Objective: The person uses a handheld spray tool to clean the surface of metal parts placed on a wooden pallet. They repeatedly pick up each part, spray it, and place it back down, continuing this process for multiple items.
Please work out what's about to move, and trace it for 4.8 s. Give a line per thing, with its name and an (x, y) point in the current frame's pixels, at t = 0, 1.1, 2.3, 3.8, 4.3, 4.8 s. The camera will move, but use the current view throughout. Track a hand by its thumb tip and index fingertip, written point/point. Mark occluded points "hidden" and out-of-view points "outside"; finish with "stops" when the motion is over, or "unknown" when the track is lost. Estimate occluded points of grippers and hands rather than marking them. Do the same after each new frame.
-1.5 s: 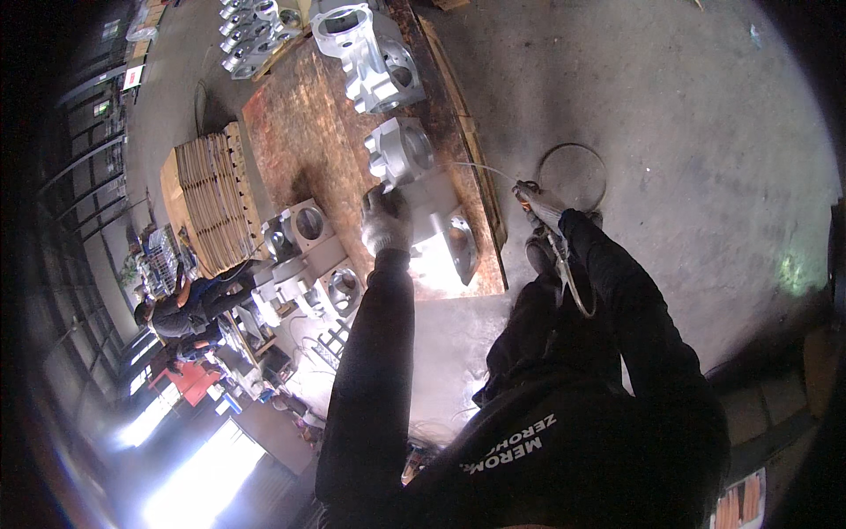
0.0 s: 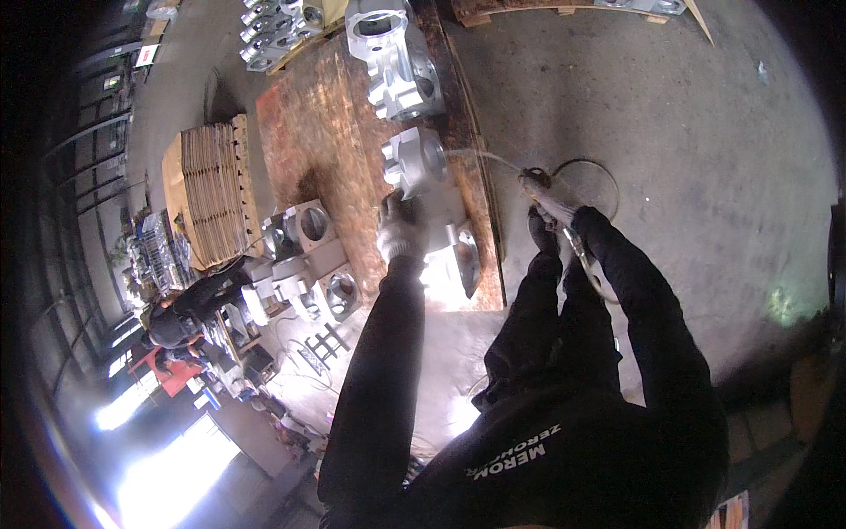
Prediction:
silver cast metal part: (430, 214) (433, 208) (421, 214) (421, 217) (409, 217) (402, 225)
air spray gun with long nozzle and hose: (531, 181) (534, 165) (538, 170) (533, 143) (468, 173) (530, 262)
left hand: (417, 202)/(402, 194) (421, 201)/(404, 192) (418, 205)/(401, 196) (349, 252)/(366, 234) (339, 247)/(351, 236) (340, 228)/(349, 226)
right hand: (525, 182)/(527, 193) (524, 163)/(530, 178) (536, 179)/(531, 176) (526, 164)/(525, 154) (448, 186)/(460, 168) (528, 267)/(530, 245)

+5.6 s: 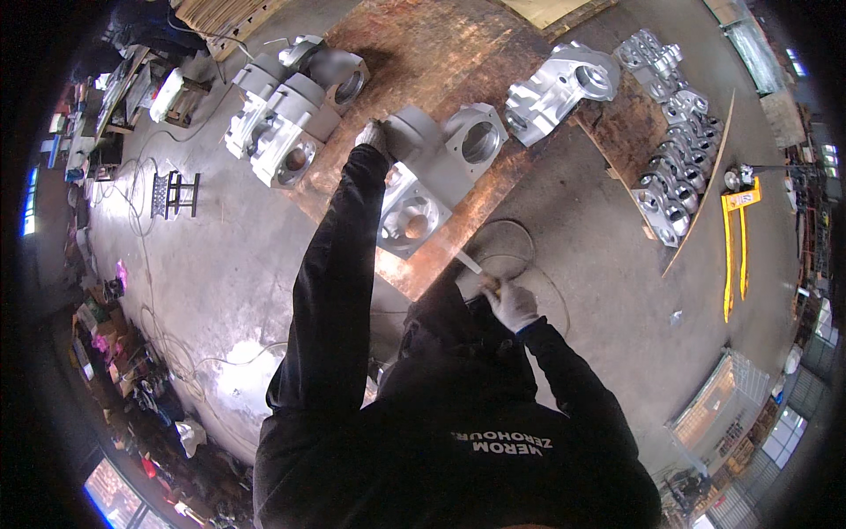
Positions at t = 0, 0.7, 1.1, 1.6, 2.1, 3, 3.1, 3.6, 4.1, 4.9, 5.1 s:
silver cast metal part: (431, 176) (467, 212) (438, 243) (446, 249) stops
air spray gun with long nozzle and hose: (490, 283) (549, 336) (526, 337) (486, 347) (483, 350) (490, 353) (490, 352) (488, 344) (500, 354) (537, 376) (548, 375)
left hand: (371, 118)/(394, 118) (442, 201)/(439, 196) (392, 228)/(395, 224) unknown
right hand: (485, 289)/(500, 281) (537, 340)/(541, 330) (525, 336)/(516, 340) (486, 346)/(472, 353) (481, 348)/(469, 360) (485, 351)/(477, 362) (486, 350)/(477, 358) (478, 354)/(485, 348) (496, 359)/(497, 347) (544, 374)/(531, 374) (542, 374)/(529, 382)

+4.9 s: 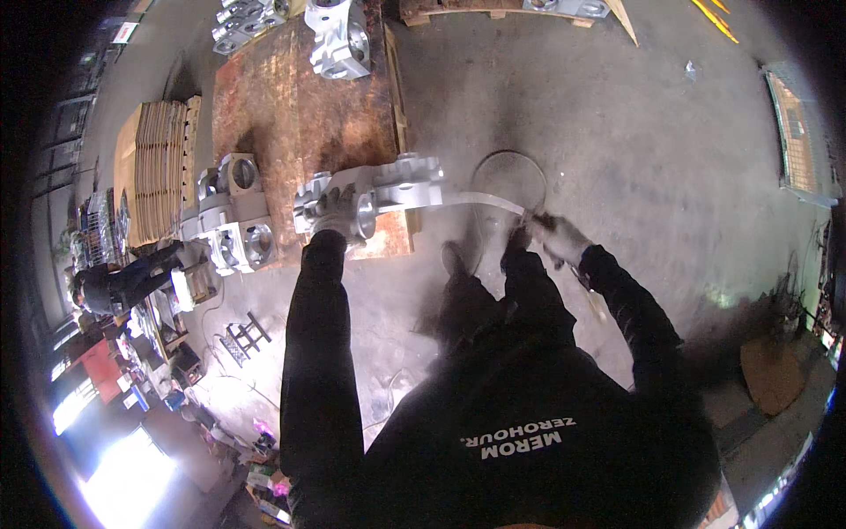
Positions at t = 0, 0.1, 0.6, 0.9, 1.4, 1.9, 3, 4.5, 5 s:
air spray gun with long nozzle and hose: (538, 221) (555, 210) (530, 220) (526, 220) (521, 227) (531, 221) (521, 211) (525, 209) (552, 214)
left hand: (362, 246)/(350, 186) (359, 250)/(350, 190) (352, 250)/(345, 191) (355, 251)/(347, 190) (355, 254)/(344, 193) stops
right hand: (536, 212)/(535, 224) (543, 214)/(545, 234) (526, 220)/(533, 239) (523, 220)/(530, 240) (518, 223)/(519, 242) (523, 219)/(528, 238) (514, 215)/(510, 216) (516, 210)/(521, 227) (541, 221)/(547, 236)

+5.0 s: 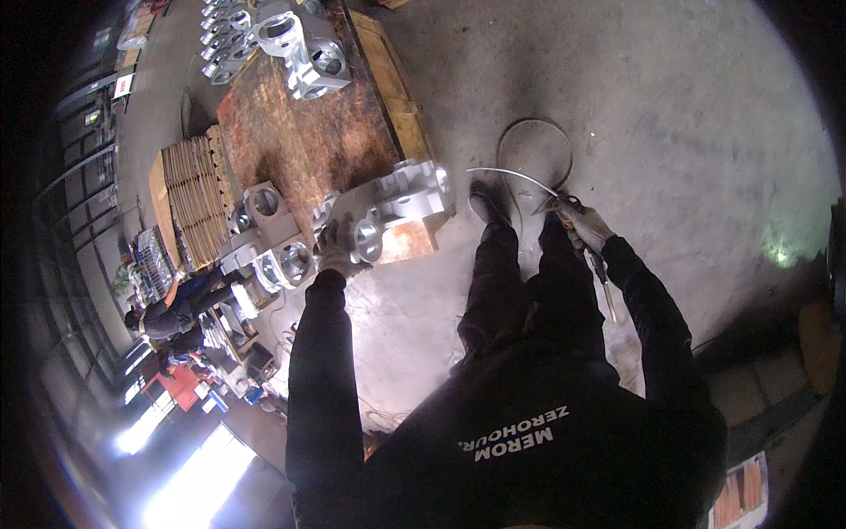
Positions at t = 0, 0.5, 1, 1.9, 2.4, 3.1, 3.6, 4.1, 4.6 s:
silver cast metal part: (381, 209) (378, 208) (382, 214) (352, 198) stops
air spray gun with long nozzle and hose: (566, 205) (527, 194) (547, 204) (466, 192) (491, 214) (469, 246) (484, 232) (476, 240) (467, 229)
left hand: (369, 272)/(348, 218) (379, 265)/(353, 214) (349, 232)/(348, 236) (306, 194)/(303, 196) (369, 292)/(378, 292) (368, 258)/(374, 252) (327, 254)/(332, 250) (327, 207)/(289, 202) (328, 209)/(290, 203)
right hand: (554, 216)/(563, 230) (520, 196)/(525, 206) (548, 197)/(553, 216) (452, 190)/(461, 201) (487, 217)/(495, 229) (463, 254)/(468, 247) (474, 245)/(479, 234) (468, 243)/(474, 255) (457, 228)/(469, 245)

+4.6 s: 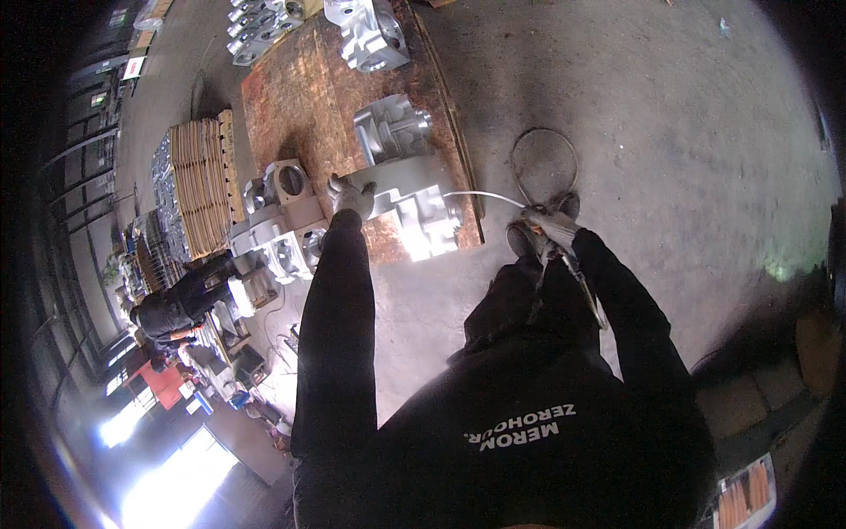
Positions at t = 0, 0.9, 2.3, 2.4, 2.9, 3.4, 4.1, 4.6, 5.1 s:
air spray gun with long nozzle and hose: (534, 214) (540, 167) (502, 119) (504, 121) (532, 119) (533, 157) (535, 122) (529, 112) (548, 121)
left hand: (374, 187)/(330, 176) (376, 188)/(334, 178) (375, 198)/(335, 188) (374, 198)/(333, 188) (376, 195)/(333, 187) (378, 196)/(335, 188) (370, 218)/(365, 228) (370, 220)/(387, 207) (366, 200)/(370, 200)
right hand: (524, 213)/(534, 231) (531, 174)/(532, 181) (494, 125)/(497, 126) (493, 122)/(497, 123) (519, 120)/(523, 133) (524, 162)/(533, 174) (519, 126)/(528, 133) (520, 114)/(535, 129) (543, 128)/(546, 136)

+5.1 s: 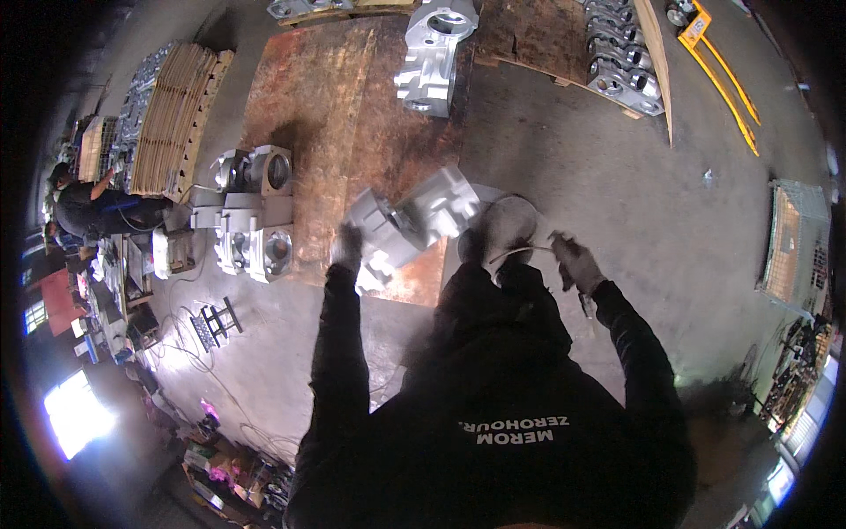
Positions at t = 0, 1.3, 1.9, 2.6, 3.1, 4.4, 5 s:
silver cast metal part: (410, 227) (425, 214) stops
air spray gun with long nozzle and hose: (562, 247) (515, 273) (513, 277) (511, 276) (509, 291) (518, 270) (511, 265)
left hand: (367, 226)/(367, 226) (395, 226)/(390, 171) (395, 227)/(388, 172) (393, 226)/(387, 172) (399, 224)/(395, 172) stops
right hand: (557, 253)/(553, 256) (511, 272)/(510, 288) (506, 274)/(506, 292) (505, 275)/(501, 292) (506, 289)/(504, 307) (514, 270)/(508, 283) (503, 264)/(506, 283)

